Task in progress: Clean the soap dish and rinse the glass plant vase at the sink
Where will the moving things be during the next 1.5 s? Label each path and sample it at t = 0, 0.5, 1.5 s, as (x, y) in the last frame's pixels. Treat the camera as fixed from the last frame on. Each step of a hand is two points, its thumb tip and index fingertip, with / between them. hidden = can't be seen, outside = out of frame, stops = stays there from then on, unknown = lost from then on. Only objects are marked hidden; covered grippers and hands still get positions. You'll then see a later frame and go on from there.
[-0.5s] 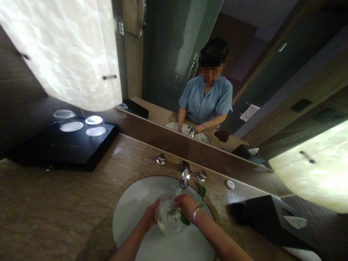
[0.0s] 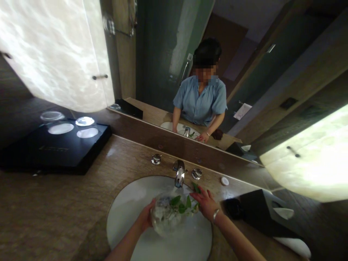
green leafy plant sprig: (183, 204) (180, 203) (176, 205)
right hand: (204, 207)/(191, 196) (192, 212)/(188, 198) (186, 210)/(186, 211)

